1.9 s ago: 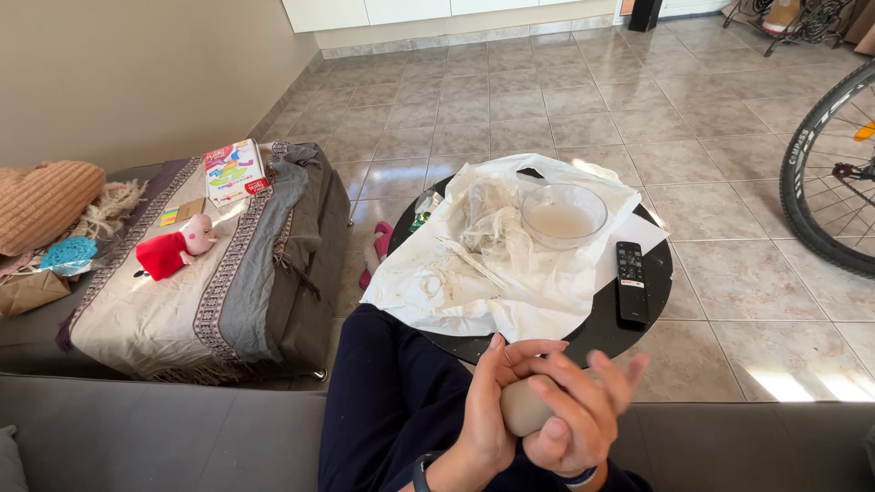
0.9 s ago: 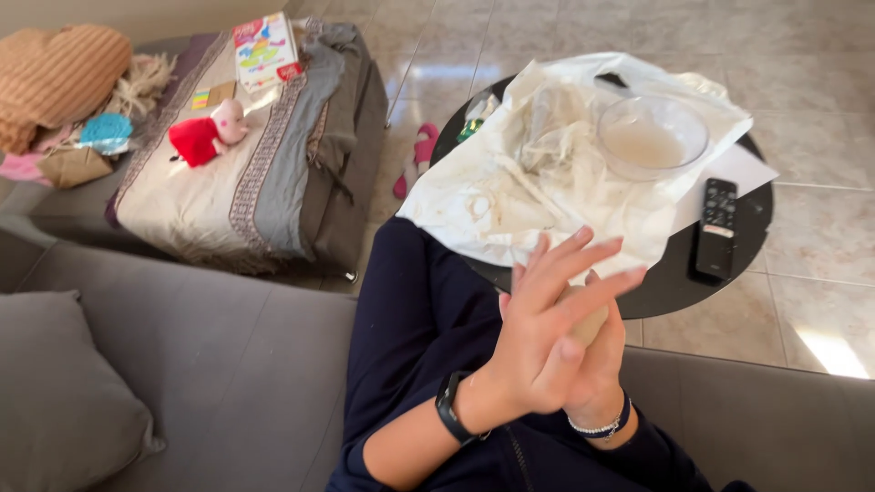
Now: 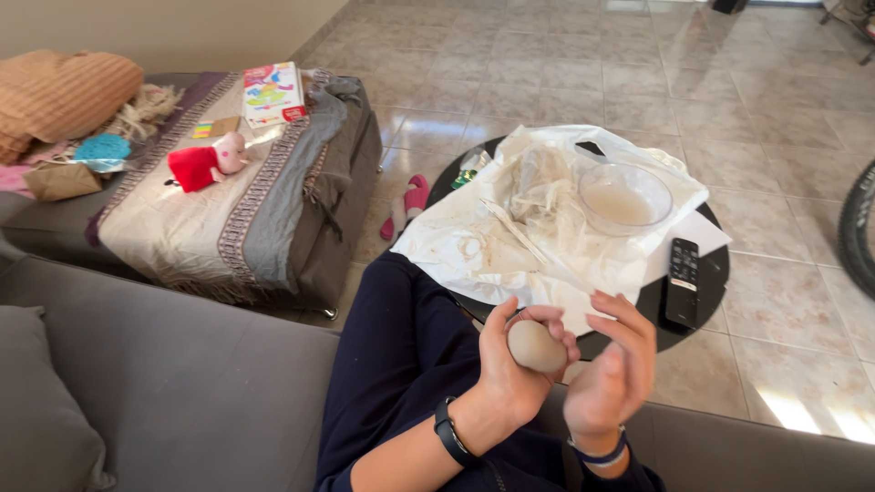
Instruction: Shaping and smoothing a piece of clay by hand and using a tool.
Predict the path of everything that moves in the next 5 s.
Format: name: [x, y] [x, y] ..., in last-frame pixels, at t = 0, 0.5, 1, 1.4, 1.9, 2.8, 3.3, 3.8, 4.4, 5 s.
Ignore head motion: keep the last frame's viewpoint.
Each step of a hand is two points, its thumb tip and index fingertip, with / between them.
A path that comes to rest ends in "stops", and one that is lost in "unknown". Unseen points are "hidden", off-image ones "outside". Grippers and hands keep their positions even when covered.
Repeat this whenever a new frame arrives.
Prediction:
grey-beige clay ball: [536, 346] [553, 374] [507, 362] [605, 399] [517, 363] [579, 347] hidden hidden hidden hidden
left hand: [512, 300]/[552, 315] [535, 320]/[566, 276] [418, 291]/[481, 245] [592, 364]/[648, 335] [489, 322]/[532, 257] [429, 300]/[496, 303] [553, 384]/[562, 321] [592, 416]/[612, 333] [585, 415]/[608, 357] [555, 359]/[552, 328]
right hand: [614, 355]/[593, 320] [590, 377]/[569, 305] [560, 409]/[524, 320] [716, 416]/[722, 318] [601, 399]/[554, 296] [610, 288]/[594, 337] [608, 303]/[512, 290] [586, 347]/[536, 289] [583, 309]/[562, 319] [629, 314]/[541, 287]

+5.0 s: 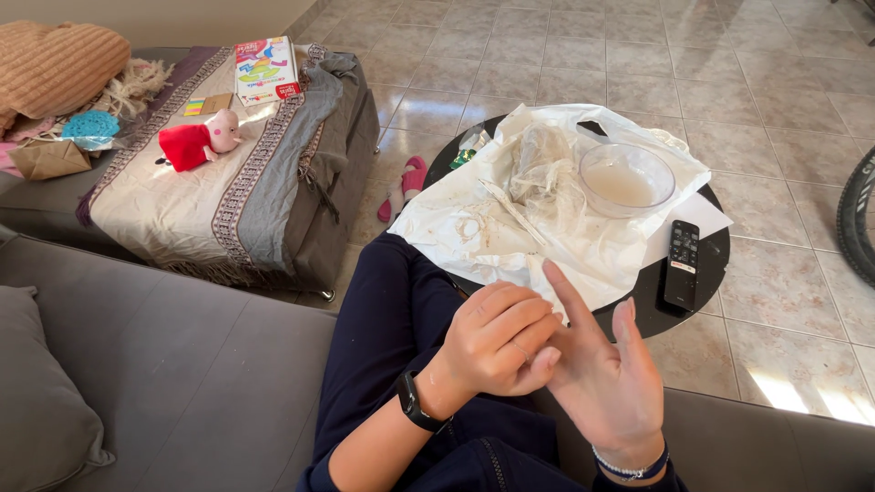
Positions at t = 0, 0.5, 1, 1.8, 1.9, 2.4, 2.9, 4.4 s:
grey-beige clay ball: hidden [534, 358] [568, 380] [567, 404] [556, 400] [566, 322] [576, 340] [558, 371]
left hand: [557, 343]/[554, 312] [534, 322]/[559, 344] [564, 354]/[603, 308] [595, 397]/[624, 387] [584, 390]/[603, 388] [608, 425]/[632, 369] [497, 288]/[542, 274] [532, 292]/[564, 251]
right hand: [631, 298]/[541, 271] [624, 310]/[579, 263] [642, 341]/[608, 250] [678, 343]/[673, 264] [649, 330]/[636, 256] [587, 323]/[558, 308] [617, 307]/[561, 325] [629, 372]/[592, 296]

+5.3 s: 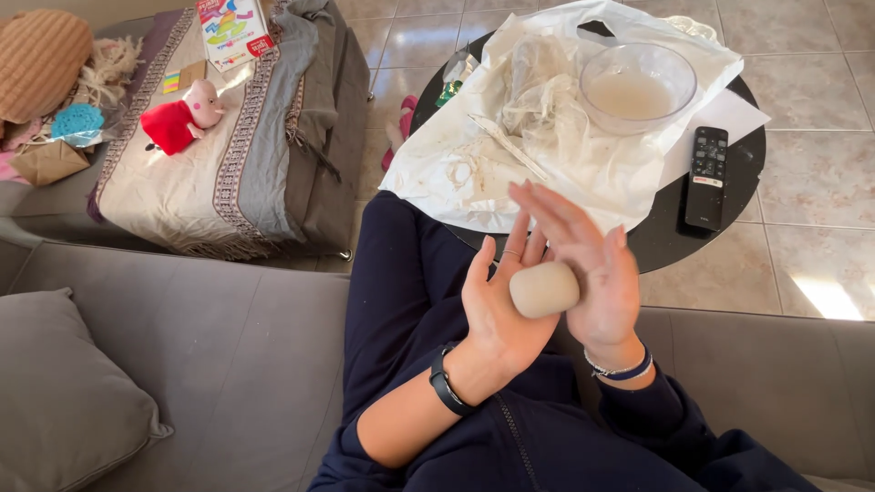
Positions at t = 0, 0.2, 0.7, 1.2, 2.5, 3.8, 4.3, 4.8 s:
grey-beige clay ball: [544, 290] [551, 282] [526, 289] [525, 288] [545, 294] [591, 265] [524, 265] [546, 283]
left hand: [489, 239]/[537, 210] [488, 243]/[533, 206] [436, 240]/[467, 185] [451, 246]/[473, 201] [509, 248]/[565, 230] [474, 243]/[505, 190] [496, 232]/[537, 209] [511, 235]/[556, 203]
right hand: [622, 232]/[533, 189] [630, 235]/[564, 206] [536, 289]/[509, 254] [511, 289]/[512, 253] [577, 273]/[547, 253] [618, 221]/[602, 237] [671, 260]/[634, 206] [537, 278]/[527, 246]

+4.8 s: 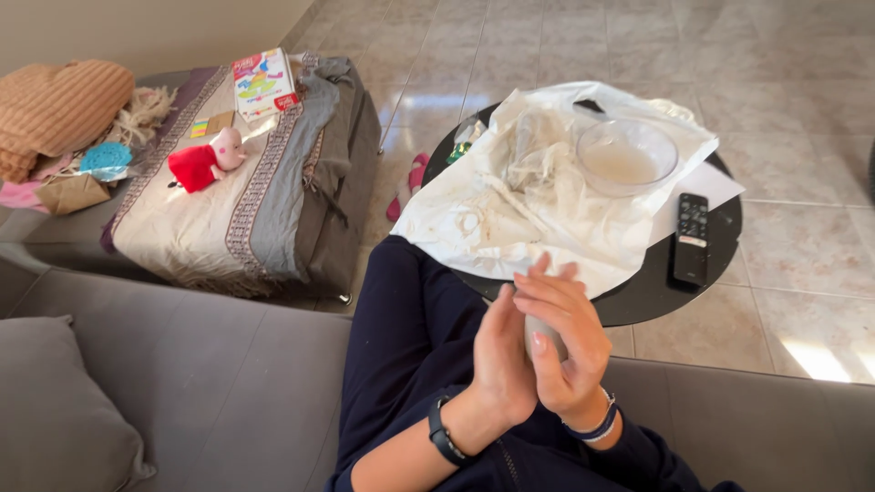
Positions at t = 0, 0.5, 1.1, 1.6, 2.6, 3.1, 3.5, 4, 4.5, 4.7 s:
grey-beige clay ball: [543, 336] [568, 329] [597, 302] [592, 296] stops
left hand: [511, 288]/[553, 261] [470, 289]/[523, 244] [483, 301]/[520, 259] [516, 304]/[527, 301] [535, 311]/[540, 313] [541, 309]/[530, 268] [533, 302]/[507, 258] [548, 308]/[508, 255] [541, 306]/[526, 259] [544, 306]/[528, 265]
right hand: [535, 331]/[526, 300] [539, 323]/[555, 292] [634, 269]/[597, 253] [615, 268]/[588, 262] [614, 267]/[591, 267] [614, 267]/[588, 266] stops

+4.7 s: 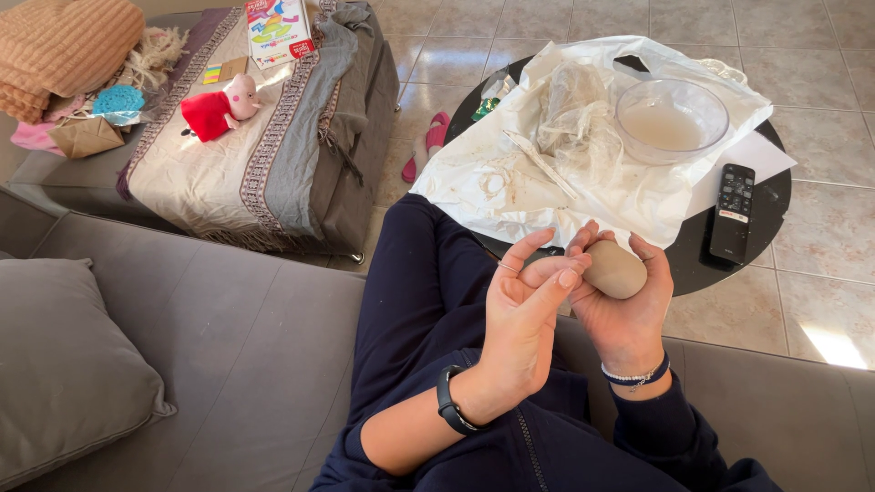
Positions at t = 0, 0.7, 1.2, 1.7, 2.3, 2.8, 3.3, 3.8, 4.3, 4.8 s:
grey-beige clay ball: [614, 269] [614, 268] [615, 269] [611, 267] [612, 268] [616, 269] [630, 327] [624, 335] [624, 330] [615, 328]
left hand: [567, 275]/[552, 232] [571, 275]/[547, 244] [558, 272]/[553, 270] [551, 273]/[557, 272] [559, 270]/[566, 272] [556, 266]/[570, 263] [567, 281]/[567, 267] [580, 292]/[579, 282] [495, 259]/[565, 232] [475, 264]/[558, 225]
right hand: [637, 238]/[608, 235] [636, 238]/[608, 235] [638, 238]/[610, 235] [635, 237]/[608, 235] [633, 238]/[609, 235] [638, 239]/[613, 235] [659, 314]/[605, 303] [620, 338]/[589, 289] [636, 325]/[601, 254] [618, 324]/[582, 258]

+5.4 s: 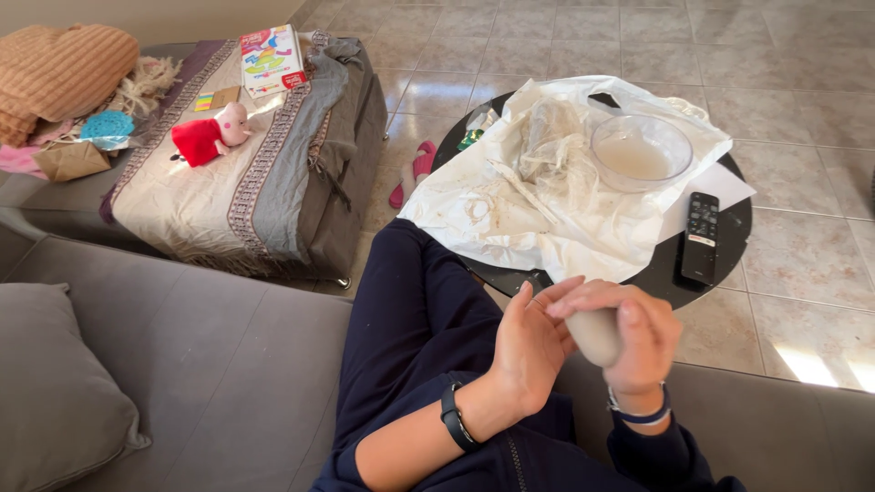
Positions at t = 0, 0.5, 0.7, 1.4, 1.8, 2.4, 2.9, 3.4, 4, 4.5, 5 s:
grey-beige clay ball: [595, 332] [527, 315] [530, 330] [549, 343] [533, 334] [528, 354] [587, 347] [537, 356] [561, 366] [586, 377] [568, 398]
left hand: [525, 281]/[579, 278] [503, 280]/[536, 282] [503, 278]/[538, 277] [508, 274]/[575, 253] [509, 278]/[559, 276] [495, 271]/[558, 245] [515, 279]/[581, 260] [504, 281]/[522, 324] [505, 278]/[586, 255] [509, 272]/[578, 257] [563, 322]/[595, 267]
right hand: [629, 308]/[581, 311] [564, 318]/[539, 291] [526, 334]/[509, 300] [550, 326]/[534, 321] [546, 331]/[522, 298] [508, 345]/[497, 308] [607, 325]/[567, 341] [621, 412]/[585, 372] [527, 400]/[511, 367] [583, 376]/[564, 370] [552, 416]/[527, 375]

